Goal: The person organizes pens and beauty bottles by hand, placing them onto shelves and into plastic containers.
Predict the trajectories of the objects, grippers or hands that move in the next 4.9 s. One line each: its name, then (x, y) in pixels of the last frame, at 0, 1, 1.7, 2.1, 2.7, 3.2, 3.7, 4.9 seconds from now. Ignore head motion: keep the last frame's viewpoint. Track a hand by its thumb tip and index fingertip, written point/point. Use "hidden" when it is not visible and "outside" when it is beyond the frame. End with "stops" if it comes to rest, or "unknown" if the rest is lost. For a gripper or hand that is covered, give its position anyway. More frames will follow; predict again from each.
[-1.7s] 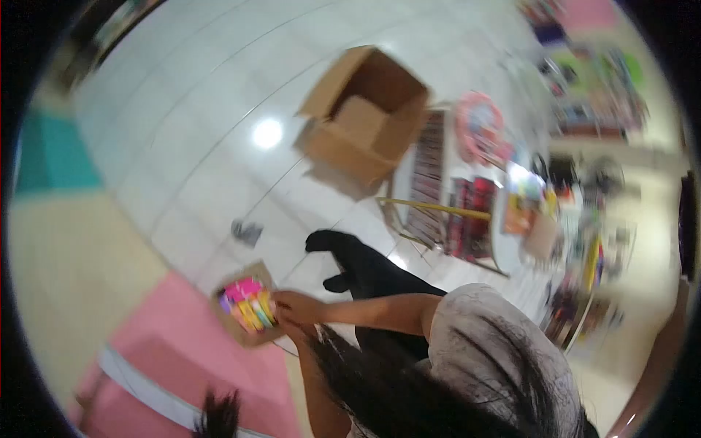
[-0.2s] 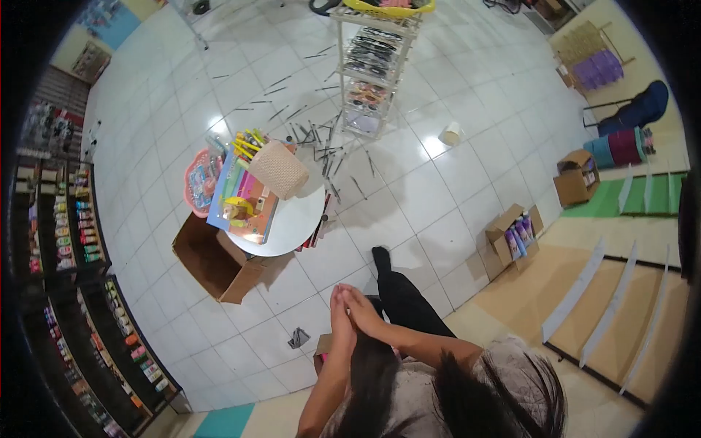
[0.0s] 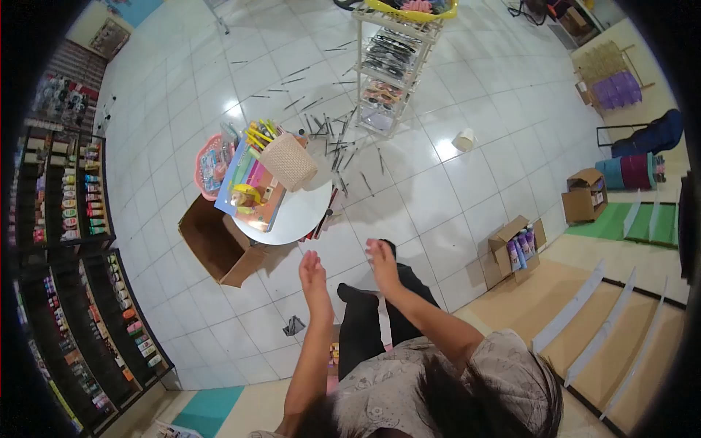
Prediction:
pink woven pen holder with pens: (287, 161) (285, 159) (299, 176) (302, 182) (296, 206) (261, 216) hidden hidden
cream plastic cup: (464, 140) (464, 140) (464, 140) (464, 140) (464, 140) (464, 140) (455, 139) (381, 185)
left hand: (317, 264)/(310, 253) (293, 140)/(248, 150) (304, 158)/(268, 162) (311, 168)/(277, 166) (326, 196)/(298, 193) (386, 204)/(379, 195) (347, 193)/(343, 191) (378, 187)/(377, 189)
right hand: (373, 245)/(367, 243) (244, 117)/(237, 123) (247, 141)/(245, 141) (272, 181)/(268, 177) (321, 198)/(306, 170) (449, 146)/(453, 131) (455, 137)/(455, 130) (384, 178)/(383, 176)

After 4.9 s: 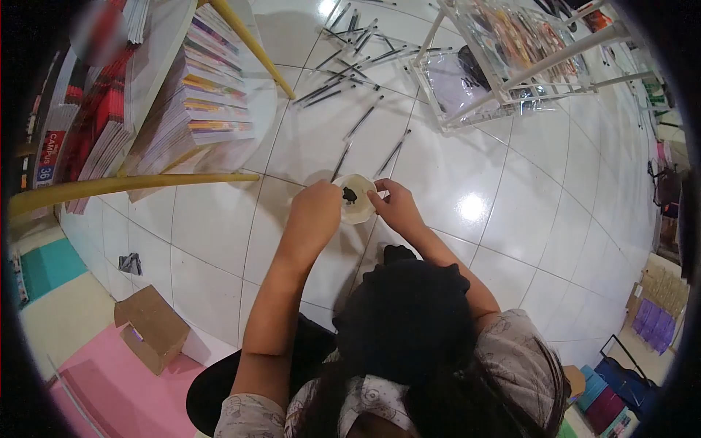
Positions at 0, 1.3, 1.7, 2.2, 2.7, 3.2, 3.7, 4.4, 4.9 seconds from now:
cream plastic cup: (355, 199) (356, 198) (356, 198) (356, 198) (356, 198) (351, 196) (344, 241) (340, 237) (338, 227)
black gel pen: hidden (312, 183) (338, 192) (341, 191) (343, 189) (343, 189) hidden hidden hidden
black gel pen: hidden (341, 175) (378, 167) (374, 200) (362, 184) (362, 184) hidden hidden hidden
black gel pen: (393, 153) (393, 153) (393, 153) (393, 153) (393, 153) (379, 148) (366, 159) hidden hidden
bunch of black gel pens: hidden hidden hidden hidden hidden hidden hidden (363, 120) (319, 93)
left hand: (334, 200)/(330, 201) (298, 186)/(311, 180) (328, 189)/(333, 179) (344, 203)/(346, 194) (312, 189)/(315, 166) (365, 219)/(325, 177) (359, 254)/(334, 223) (358, 247)/(334, 221) (356, 240)/(333, 212)
right hand: (370, 192)/(375, 187) (382, 180)/(374, 164) (379, 176)/(373, 169) (381, 198)/(379, 189) (389, 155)/(398, 154) (376, 151)/(383, 148) (367, 167)/(369, 163) (369, 131)/(363, 120) (328, 92)/(322, 83)

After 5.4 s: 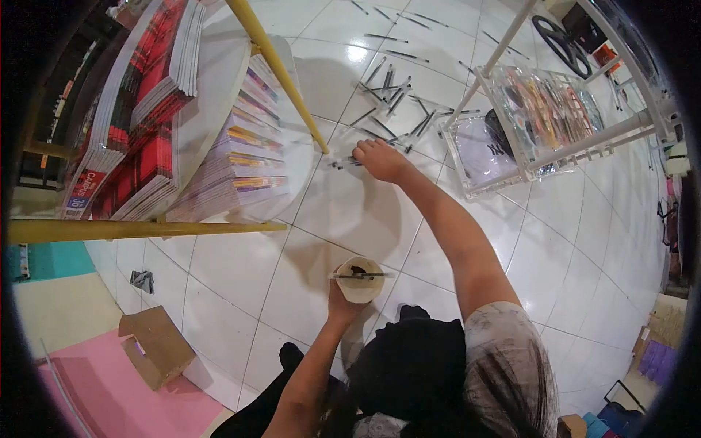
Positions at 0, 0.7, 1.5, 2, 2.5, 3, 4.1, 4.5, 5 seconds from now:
cream plastic cup: (359, 280) (366, 272) (366, 272) (366, 272) (366, 272) (366, 272) (349, 265) (343, 261) (364, 273)
bunch of black gel pens: (353, 161) (413, 189) (394, 217) (375, 226) (375, 218) (366, 262) (363, 238) (348, 258) (346, 280)
left hand: (376, 291)/(357, 266) (360, 251)/(353, 222) (356, 247)/(357, 231) (368, 254)/(364, 234) (378, 230)/(370, 202) (349, 262)/(340, 247) (353, 294)/(327, 246) (357, 281)/(341, 240) (384, 322)/(351, 228)
right hand: (365, 160)/(361, 154) (416, 171)/(406, 169) (384, 213)/(375, 211) (372, 229)/(358, 224) (371, 231)/(375, 223) (363, 279)/(364, 258) (347, 241)/(349, 235) (337, 258)/(343, 250) (499, 301)/(526, 247)

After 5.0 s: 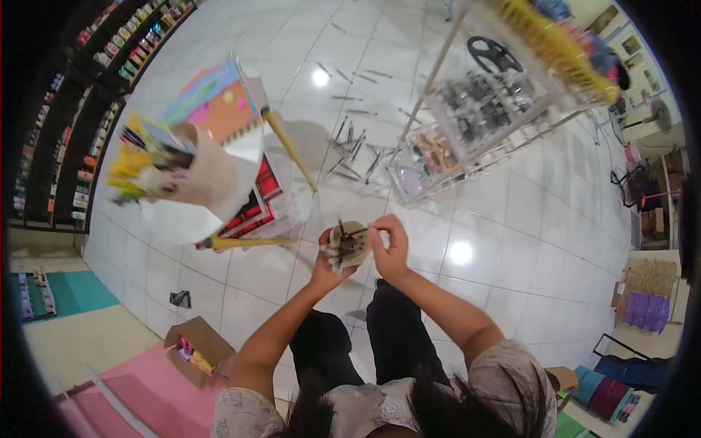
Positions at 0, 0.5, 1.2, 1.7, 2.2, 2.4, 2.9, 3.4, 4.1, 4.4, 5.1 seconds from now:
cream plastic cup: (348, 244) (619, 370) hidden hidden hidden outside outside outside (358, 19) (352, 47) (353, 53)
bunch of black gel pens: (343, 247) (588, 378) hidden hidden (625, 43) (597, 9) outside outside (361, 21) (355, 49) (357, 55)
black gel pen: hidden hidden hidden hidden (337, 28) (337, 28) (337, 28) (337, 28) (337, 28) (339, 29) (318, 56)
left hand: (358, 263)/(342, 230) (585, 390)/(634, 306) unknown

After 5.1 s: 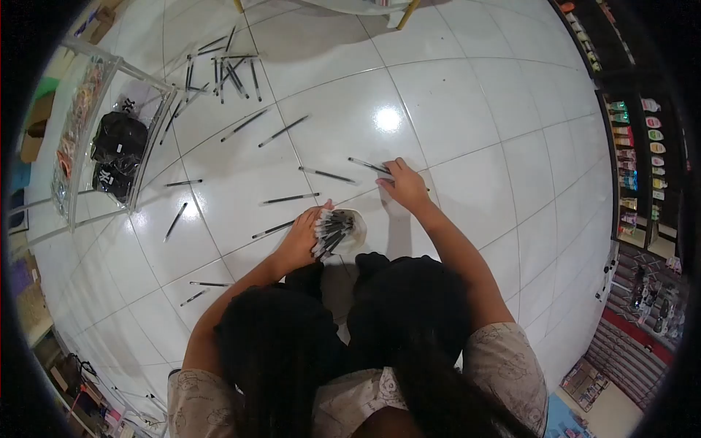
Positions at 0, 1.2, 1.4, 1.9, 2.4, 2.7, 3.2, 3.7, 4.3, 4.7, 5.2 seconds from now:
cream plastic cup: (344, 232) (343, 230) (343, 230) (343, 230) (343, 230) (343, 230) (343, 230) (343, 230) (341, 225) (291, 196) (248, 190)
bunch of black gel pens: (333, 232) (335, 230) (335, 230) (335, 230) (335, 230) (335, 230) (335, 230) (335, 230) (334, 227) (285, 200) (246, 193)
black gel pen: (405, 184) (360, 213) hidden hidden hidden hidden hidden hidden hidden hidden hidden
black gel pen: (370, 166) (361, 209) hidden hidden hidden hidden hidden hidden hidden hidden hidden
black gel pen: (326, 174) (326, 174) (326, 174) (326, 174) (326, 174) (326, 174) (360, 149) (345, 229) hidden hidden hidden
black gel pen: (290, 198) (281, 203) (275, 195) (339, 176) (373, 234) hidden hidden hidden hidden hidden hidden
black gel pen: (274, 229) (272, 234) (268, 226) (325, 192) (351, 231) hidden hidden hidden hidden hidden hidden
black gel pen: (195, 297) (195, 297) (195, 297) (195, 297) (195, 297) (195, 297) (195, 297) (210, 300) (213, 293) (228, 242) hidden
black gel pen: (210, 284) (210, 284) (210, 284) (210, 284) (210, 284) (210, 284) (210, 284) (210, 284) (214, 288) (219, 247) hidden
left hand: (326, 246)/(334, 211) (287, 210)/(291, 209) (277, 191)/(288, 186) (336, 190)/(349, 173) (346, 240)/(353, 228) (286, 200)/(311, 182) (200, 282)/(194, 273) (204, 307)/(201, 300) (215, 289)/(212, 283) (227, 245)/(222, 243) (248, 201)/(240, 189)
right hand: (383, 178)/(389, 168) (364, 210)/(357, 202) (363, 219)/(360, 205) (359, 208)/(359, 198) (384, 238)/(381, 225) (378, 178)/(378, 170) (389, 159)/(388, 154) (367, 234)/(358, 228) (354, 225)/(358, 209) (315, 190)/(315, 170) (263, 186)/(255, 169)

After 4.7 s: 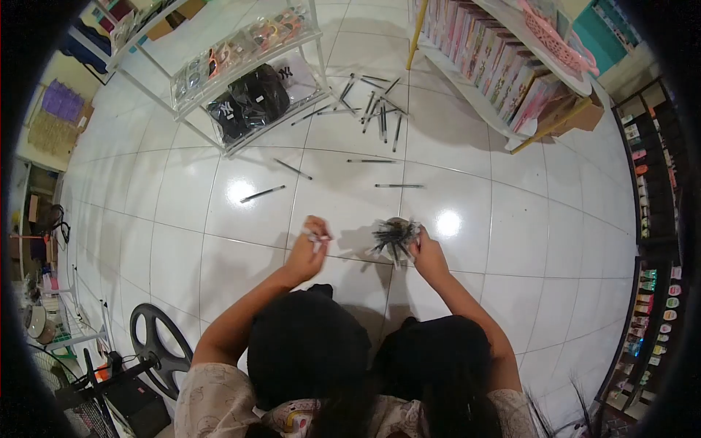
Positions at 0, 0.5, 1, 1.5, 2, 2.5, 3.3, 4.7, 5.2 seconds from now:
cream plastic cup: (396, 238) (370, 214) (359, 214) stops
bunch of black gel pens: (392, 238) (370, 216) (357, 215) stops
black gel pen: (399, 186) (399, 186) (400, 187) (434, 171) (370, 211) hidden hidden hidden hidden
black gel pen: (263, 194) (263, 194) (263, 194) (273, 192) (298, 177) (324, 167) (358, 183) hidden hidden
black gel pen: (292, 169) (292, 169) (292, 169) (292, 169) (301, 173) (329, 162) (364, 174) hidden hidden
left hand: (322, 241)/(321, 236) (361, 220)/(363, 207) (309, 209)/(310, 183) (271, 195)/(273, 188) (298, 177)/(296, 174) (322, 152)/(332, 153) (340, 174)/(334, 157) (335, 172)/(343, 155) (323, 126)/(324, 108)
right hand: (411, 244)/(416, 230) (372, 217)/(371, 200) (413, 195)/(414, 184) (440, 174)/(440, 170) (374, 217)/(375, 210) (352, 185)/(352, 177) (385, 188)/(384, 189) (368, 186)/(370, 160) (395, 156)/(390, 151)

